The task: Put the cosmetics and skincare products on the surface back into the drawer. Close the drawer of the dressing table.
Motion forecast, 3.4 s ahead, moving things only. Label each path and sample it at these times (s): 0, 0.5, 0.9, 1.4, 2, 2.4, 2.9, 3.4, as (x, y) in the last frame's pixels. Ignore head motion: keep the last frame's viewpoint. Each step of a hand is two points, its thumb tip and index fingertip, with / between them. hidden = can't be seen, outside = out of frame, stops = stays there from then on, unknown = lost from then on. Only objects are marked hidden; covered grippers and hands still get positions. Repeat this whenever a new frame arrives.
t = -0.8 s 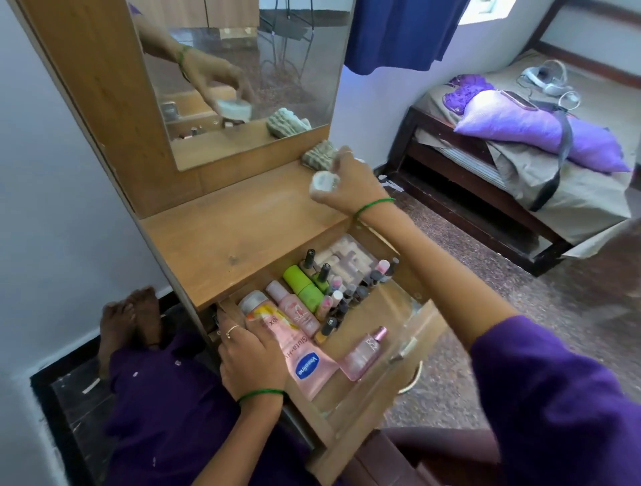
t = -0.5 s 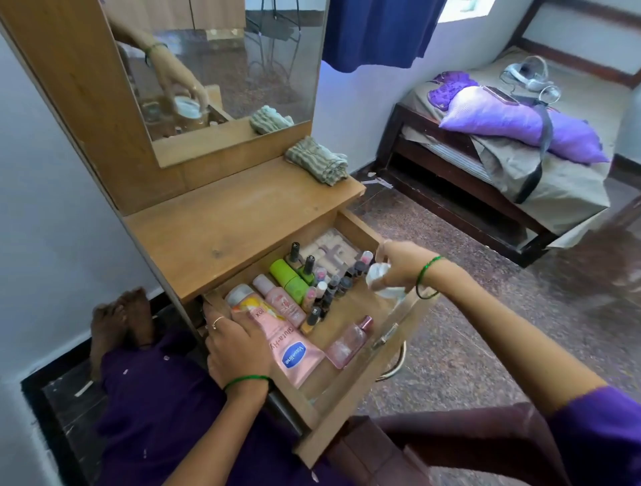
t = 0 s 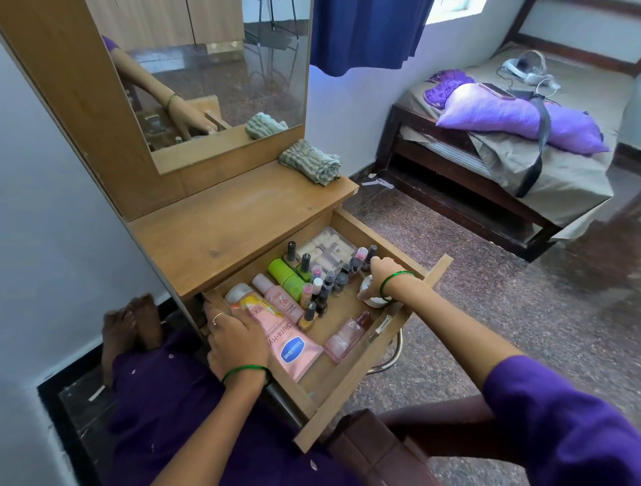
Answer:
small round white cream jar: (373, 293) (355, 286) (355, 286) (355, 286) (355, 286) hidden hidden hidden
wooden dressing table drawer: (330, 313) (330, 313) (331, 311) (322, 297) (308, 265) (286, 265) (276, 261) (275, 257)
left hand: (232, 308)/(209, 302) (336, 319)/(281, 276) (360, 385)/(336, 331) (330, 354)/(310, 311) (277, 301)/(257, 256) (251, 280)/(221, 242) (240, 266)/(225, 233) (236, 264)/(229, 232)
right hand: (357, 298)/(374, 271) (380, 287)/(394, 268) (384, 332)/(383, 323) (360, 309)/(368, 306) (311, 261)/(320, 266) (288, 267)/(298, 255) (286, 280)/(292, 246) (308, 268)/(287, 233)

